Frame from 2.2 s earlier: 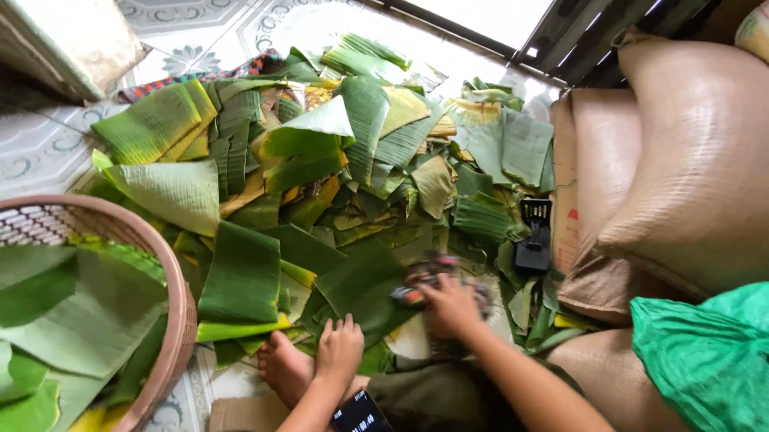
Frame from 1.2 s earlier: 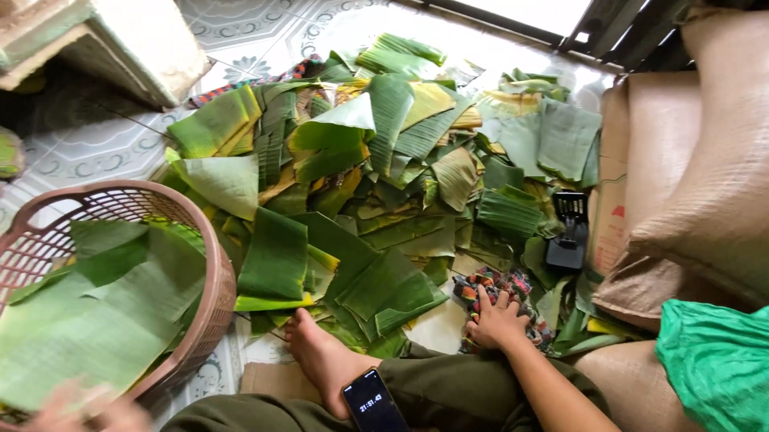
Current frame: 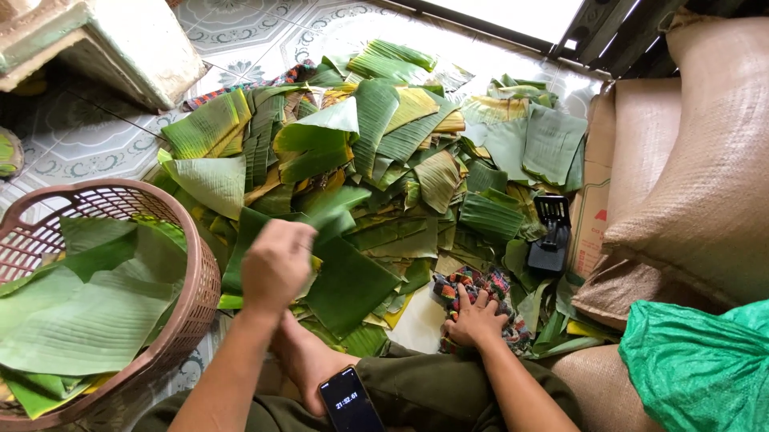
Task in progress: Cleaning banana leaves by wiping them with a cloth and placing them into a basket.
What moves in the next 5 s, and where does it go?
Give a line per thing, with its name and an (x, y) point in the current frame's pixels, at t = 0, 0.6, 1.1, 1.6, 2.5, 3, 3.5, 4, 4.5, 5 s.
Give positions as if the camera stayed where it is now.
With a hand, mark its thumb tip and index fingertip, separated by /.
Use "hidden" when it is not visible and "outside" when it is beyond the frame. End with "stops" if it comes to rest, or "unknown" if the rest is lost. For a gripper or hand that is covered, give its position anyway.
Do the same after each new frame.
multicolored checkered cloth: (478, 302) (477, 298) (385, 315) (491, 304) (420, 269) (470, 302) stops
squarish ribbed banana leaf piece: (351, 286) (374, 244) (400, 287) (393, 301) (381, 310) (348, 282) hidden hidden hidden (77, 317)
small narrow banana leaf piece: (334, 212) (326, 260) (326, 260) (326, 260) (326, 260) (326, 260) (326, 260) hidden hidden hidden
bunch of yellow and green banana leaves: (404, 115) (404, 115) (404, 115) (404, 115) (404, 115) (404, 115) (404, 115) (406, 107) (408, 99) (273, 157)
left hand: (312, 238)/(316, 240) (348, 296)/(340, 301) (350, 317)/(351, 322) (347, 311)/(350, 320) (353, 342)/(353, 346) (278, 313)/(282, 306) unknown
right hand: (446, 320)/(462, 287) (446, 317)/(460, 283) (391, 316)/(376, 309) (458, 333)/(450, 326) (403, 283)/(403, 268) (444, 330)/(456, 292) (432, 338)/(451, 287) (436, 328)/(449, 288) (433, 333)/(447, 288) (428, 338)/(446, 288)

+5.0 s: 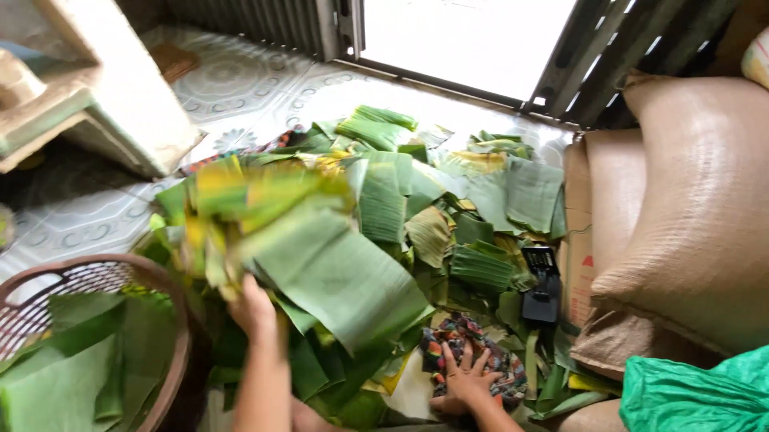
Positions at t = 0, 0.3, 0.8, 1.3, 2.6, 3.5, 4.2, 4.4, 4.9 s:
multicolored checkered cloth: (472, 356) (468, 354) (467, 357) (471, 355) (472, 356) (507, 362) (398, 332) (372, 382) (380, 370)
bunch of yellow and green banana leaves: (264, 222) (274, 278) (273, 270) stops
large dark green banana leaf piece: (336, 274) (350, 334) (342, 329) (359, 307) (363, 349) (377, 359) (361, 370) (379, 354) (386, 357)
left hand: (251, 274)/(245, 267) (299, 364)/(306, 383) (265, 312)/(284, 312) (342, 352)/(342, 350) (303, 295)/(306, 301) (328, 367)/(322, 344) (323, 374)/(314, 374) (323, 373)/(314, 374) (322, 364)/(314, 361)
right hand: (427, 401)/(443, 344) (427, 402)/(441, 343) (427, 402)/(439, 343) (431, 405)/(444, 345) (426, 400)/(439, 342) (481, 375)/(488, 341) (390, 316)/(401, 309) (372, 411)/(358, 384) (386, 392)/(361, 385)

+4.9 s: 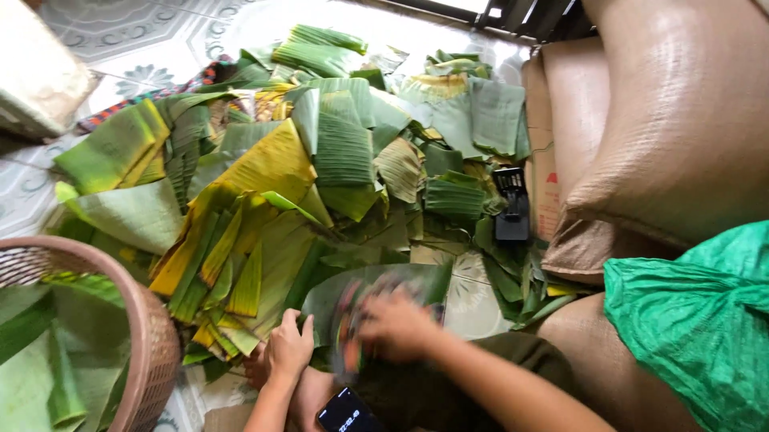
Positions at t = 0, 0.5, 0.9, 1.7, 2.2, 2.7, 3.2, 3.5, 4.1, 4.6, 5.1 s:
multicolored checkered cloth: (373, 314) (457, 285) (489, 281) (491, 228) (353, 307) (364, 306) (368, 277) (435, 262) (460, 294) (459, 292) (397, 326)
large dark green banana leaf piece: (375, 300) (308, 296) (397, 313) (378, 304) (386, 302) (390, 307) (393, 310) (375, 305) (298, 308) (265, 241) (369, 297)
left hand: (309, 319)/(299, 317) (278, 299)/(265, 294) (369, 312)/(355, 302) (315, 328)/(303, 325) (309, 329)/(304, 334) (316, 334)/(321, 335) (327, 329)/(315, 337) (328, 322)/(312, 339) (263, 337)/(254, 343) (258, 312)/(239, 304) (340, 327)/(327, 341)
right hand: (382, 333)/(356, 332) (446, 308)/(438, 281) (488, 278)/(493, 262) (470, 249)/(479, 233) (336, 314)/(316, 299) (355, 316)/(342, 304) (353, 305)/(341, 278) (414, 273)/(413, 249) (454, 318)/(435, 301) (448, 317)/(429, 298) (386, 335)/(371, 326)

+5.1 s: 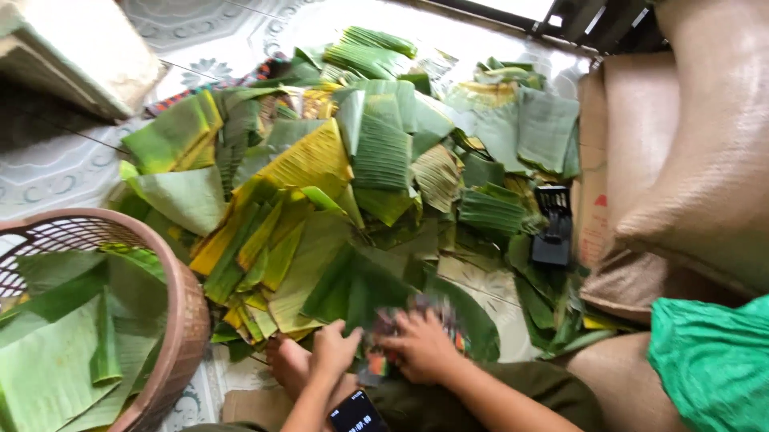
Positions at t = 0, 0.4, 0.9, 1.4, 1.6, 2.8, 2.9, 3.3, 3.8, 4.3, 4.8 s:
multicolored checkered cloth: (415, 334) (432, 322) (518, 298) (546, 305) (529, 296) (436, 271) (441, 267) (501, 301) (409, 309) (451, 306) (534, 304)
large dark green banana leaf piece: (390, 300) (381, 303) (35, 383) (87, 360) stops
dark green banana leaf piece: hidden hidden (457, 313) (457, 313) (455, 315) (391, 313) (395, 311) (382, 314) (377, 300) (390, 312) hidden
left hand: (359, 326)/(344, 338) (364, 326)/(352, 332) outside (437, 331)/(417, 312) (423, 326)/(419, 329) (367, 335)/(367, 338) (368, 332)/(365, 335) (358, 320)/(360, 315) (368, 339)/(372, 341) (366, 333)/(373, 331) unknown
right hand: (403, 341)/(389, 330) (416, 345)/(396, 333) (540, 292)/(546, 277) (570, 284)/(569, 289) (559, 283)/(553, 272) (415, 289)/(416, 271) (416, 279)/(423, 257) (487, 332)/(475, 297) (420, 335)/(406, 325) (451, 336)/(439, 323) (560, 277)/(555, 283)

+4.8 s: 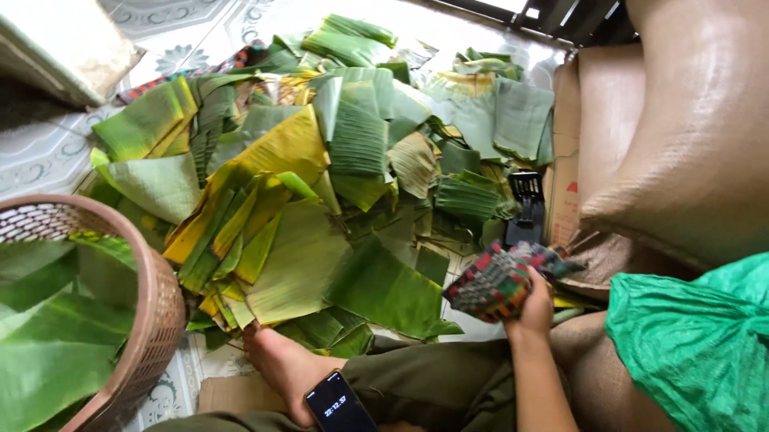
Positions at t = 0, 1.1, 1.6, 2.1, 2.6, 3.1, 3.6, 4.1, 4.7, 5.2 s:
multicolored checkered cloth: (502, 281) (513, 279) (497, 282) (332, 291) (469, 262) (433, 282) (485, 291) (481, 287) (479, 288) (469, 242)
long banana leaf piece: (384, 288) (356, 280) (346, 292) (359, 292) (352, 301) (358, 292) (407, 292) (410, 293) (417, 269) (435, 287)
right hand: (527, 254)/(522, 260) (538, 263)/(526, 267) (518, 263)/(522, 268) (329, 295)/(333, 289) (448, 278)/(452, 255) (427, 308)/(411, 283) (471, 307)/(464, 280) (466, 298)/(460, 274) (464, 297)/(460, 271) (446, 276)/(437, 267)

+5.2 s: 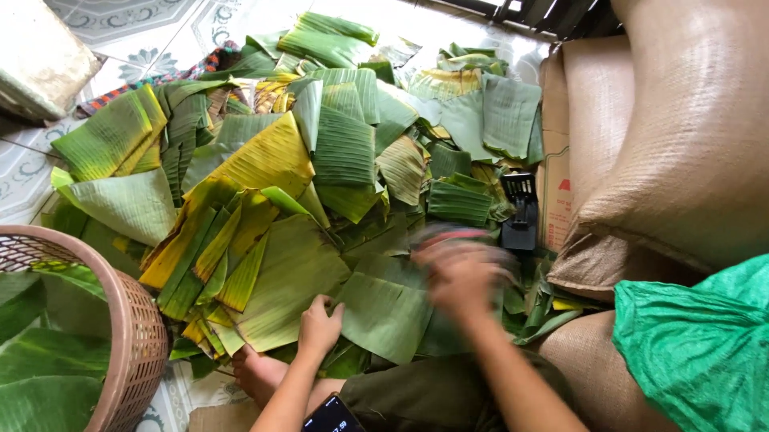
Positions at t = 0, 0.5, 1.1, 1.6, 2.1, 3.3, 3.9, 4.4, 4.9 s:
multicolored checkered cloth: (463, 252) (410, 314) (390, 323) (448, 300) (446, 282) (518, 277) (384, 253) (465, 269) (480, 287)
long banana leaf piece: (430, 300) (462, 298) (465, 305) (465, 305) (370, 313) (399, 277) (352, 296) (323, 316) hidden
small square banana leaf piece: (384, 314) (366, 307) (382, 287) (373, 306) hidden hidden hidden hidden hidden
left hand: (341, 303)/(333, 304) (339, 301)/(331, 300) (335, 341)/(343, 340) (323, 339)/(334, 330) unknown
right hand: (440, 288)/(431, 279) (412, 335)/(396, 324) (389, 329)/(377, 321) (426, 309)/(421, 292) (423, 297)/(424, 266) (529, 270)/(536, 260) (375, 279)/(372, 270) (452, 284)/(448, 264) (463, 295)/(458, 270)

